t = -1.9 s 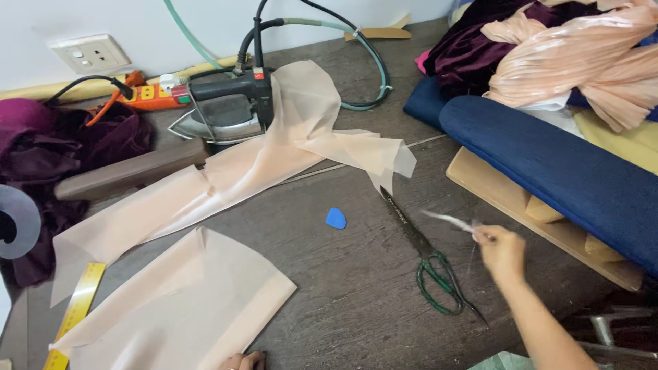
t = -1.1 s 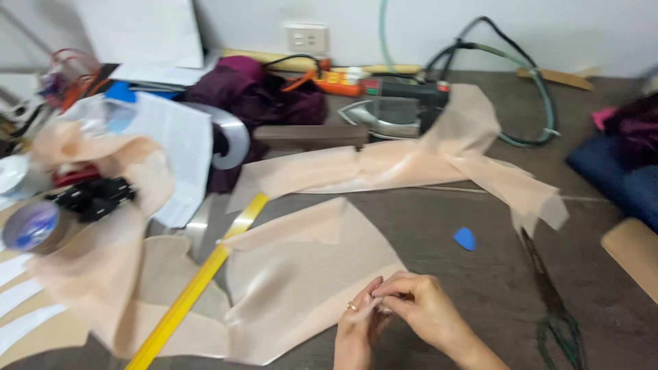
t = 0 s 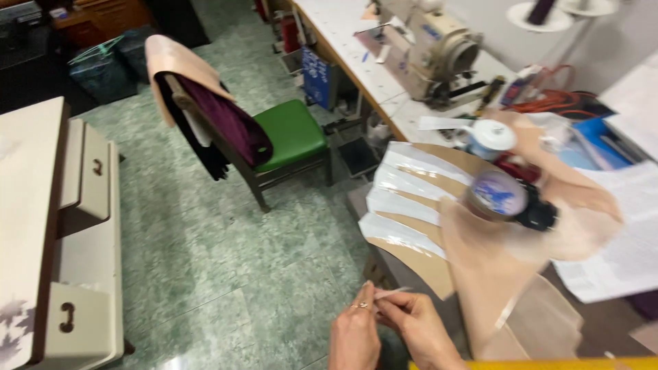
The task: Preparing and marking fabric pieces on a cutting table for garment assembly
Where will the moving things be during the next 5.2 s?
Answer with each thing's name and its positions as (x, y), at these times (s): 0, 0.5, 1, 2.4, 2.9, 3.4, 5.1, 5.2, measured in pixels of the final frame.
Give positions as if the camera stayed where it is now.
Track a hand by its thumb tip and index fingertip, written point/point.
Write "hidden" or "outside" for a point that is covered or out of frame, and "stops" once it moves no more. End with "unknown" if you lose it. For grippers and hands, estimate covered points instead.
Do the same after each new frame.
thin pale fabric strip: (385, 294) (347, 202) (361, 168) hidden hidden hidden hidden hidden
long yellow ruler: (493, 365) (493, 365) (493, 365) (493, 365) (560, 367) outside hidden hidden
left hand: (371, 312)/(370, 283) (342, 211)/(345, 194) (355, 166)/(363, 162) unknown
right hand: (377, 304)/(368, 301) (351, 197)/(341, 195) (358, 168)/(361, 169) (452, 313)/(456, 316) outside outside outside outside

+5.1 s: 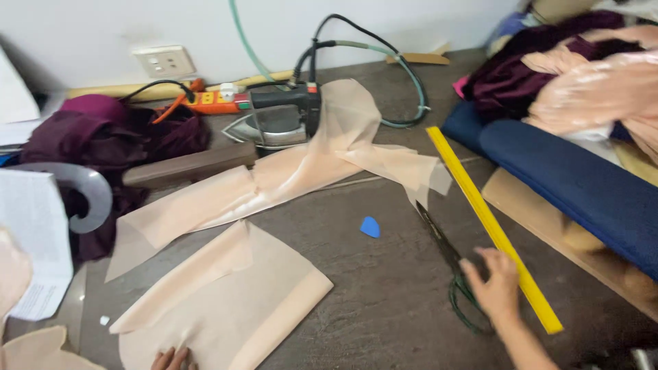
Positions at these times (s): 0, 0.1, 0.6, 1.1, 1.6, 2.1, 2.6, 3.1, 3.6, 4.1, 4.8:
green-handled scissors: (455, 265) (454, 260) (459, 205) (464, 212) (468, 220) stops
blue tailor's chalk: (370, 227) (370, 227) (370, 227) (370, 227) (370, 227) (417, 172) stops
sheer peach cut fabric panel: (226, 303) (226, 303) (226, 303) (226, 303) (226, 303) (226, 303) (226, 303) (244, 322) (233, 316) (258, 319) (237, 316)
large irregular sheer peach fabric: (298, 170) (298, 170) (298, 170) (317, 165) (309, 168) stops
left hand: (193, 359)/(182, 346) (194, 363)/(180, 349) (194, 364)/(178, 349) (195, 367)/(178, 349) (194, 367)/(177, 349) (195, 369)/(178, 351) (194, 368)/(178, 350) (138, 356)/(134, 344) (110, 322)/(102, 323) (96, 337)/(96, 334) outside
right hand: (466, 266)/(477, 252) (448, 262)/(456, 247) (448, 197)/(451, 185) (405, 169)/(408, 153) (366, 233)/(369, 211) (410, 176)/(419, 162) (329, 249)/(331, 240) (338, 278)/(342, 277) (340, 277)/(345, 282) (360, 271)/(361, 276) (345, 274)/(346, 275)

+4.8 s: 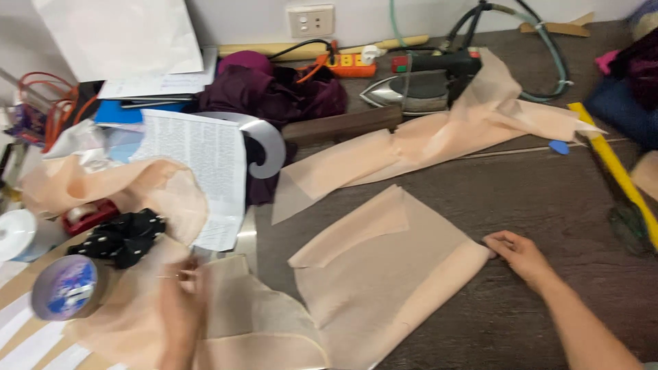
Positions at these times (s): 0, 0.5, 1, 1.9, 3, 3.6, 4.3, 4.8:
sheer peach cut fabric panel: (387, 269) (399, 273) (398, 267) (402, 259) (405, 263) (445, 256) (457, 243) (456, 246)
left hand: (203, 273)/(194, 263) (345, 319)/(340, 308) (319, 268)/(299, 252) (328, 307)/(316, 307) (324, 288)/(321, 288) (392, 281)/(394, 286) (423, 283)/(421, 283) (420, 291)/(422, 294)
right hand: (487, 242)/(485, 243) (485, 251)/(481, 250) (472, 254)/(476, 254) (531, 195)/(531, 190) (495, 266)/(491, 265) (462, 269)/(460, 270) (430, 284)/(425, 289) (425, 287)/(427, 292)

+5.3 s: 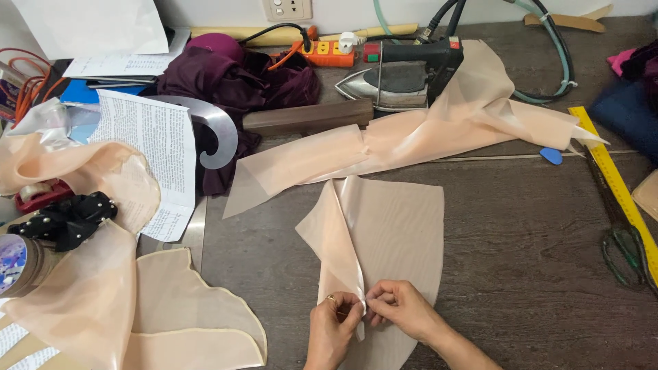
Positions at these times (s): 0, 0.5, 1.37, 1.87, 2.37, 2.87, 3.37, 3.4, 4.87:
sheer peach cut fabric panel: (377, 257) (378, 254) (366, 253) (324, 266) (224, 258) (218, 264) stops
large irregular sheer peach fabric: (416, 136) (416, 136) (416, 136) (421, 135) (431, 182) (442, 237) (454, 244) (454, 244) (439, 227)
left hand: (360, 305)/(361, 310) (362, 302)/(363, 305) (310, 302)/(297, 293) (233, 306)/(231, 284) (160, 244)/(152, 216) (365, 281)/(369, 270) (367, 306)/(362, 287) (367, 301)/(361, 285) (361, 280)/(353, 267)
right hand: (367, 301)/(366, 305) (364, 298)/(363, 306) (475, 170)/(472, 161) (516, 135)/(512, 133) unknown

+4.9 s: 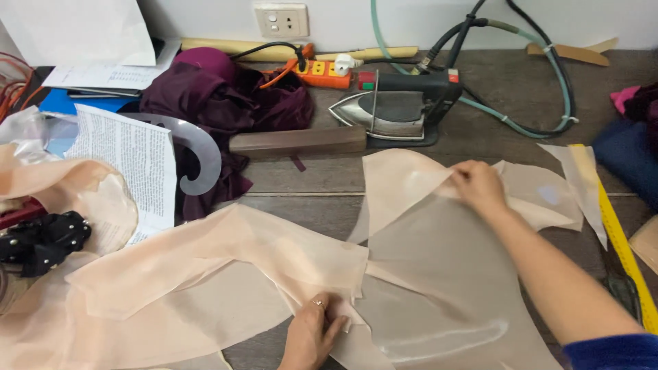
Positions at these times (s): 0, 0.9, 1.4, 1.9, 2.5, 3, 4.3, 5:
large irregular sheer peach fabric: (427, 272) (445, 278) (437, 272) (434, 269) (432, 264) (422, 265) (428, 226) (414, 266)
left hand: (344, 318)/(336, 303) (369, 281)/(363, 236) (399, 354)/(396, 303) (396, 354)/(395, 302) (395, 314)/(399, 289) (379, 260)/(380, 235) (293, 284)/(283, 302) (365, 330)/(365, 291)
right hand: (455, 173)/(451, 172) (588, 135)/(584, 143) (404, 340)/(392, 304) (434, 250)/(439, 239) (407, 321)/(399, 283) (490, 264)/(482, 251) (574, 294)/(548, 262) (356, 335)/(360, 297)

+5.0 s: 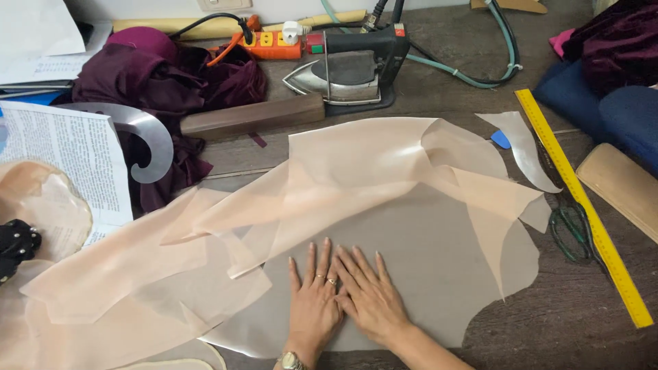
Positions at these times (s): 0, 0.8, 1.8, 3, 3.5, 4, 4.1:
large irregular sheer peach fabric: (386, 221) (384, 227) (394, 233) outside (393, 168) (376, 198) (377, 204)
left hand: (346, 288)/(341, 250) (347, 305)/(341, 268) (335, 334)/(333, 324) (215, 13)/outside (306, 248)/(289, 227) unknown
right hand: (338, 294)/(336, 257) (425, 268)/(427, 232) (388, 334)/(371, 312) (606, 64)/(575, 25) (388, 332)/(377, 285) (431, 286)/(413, 271) (448, 205)/(444, 197)

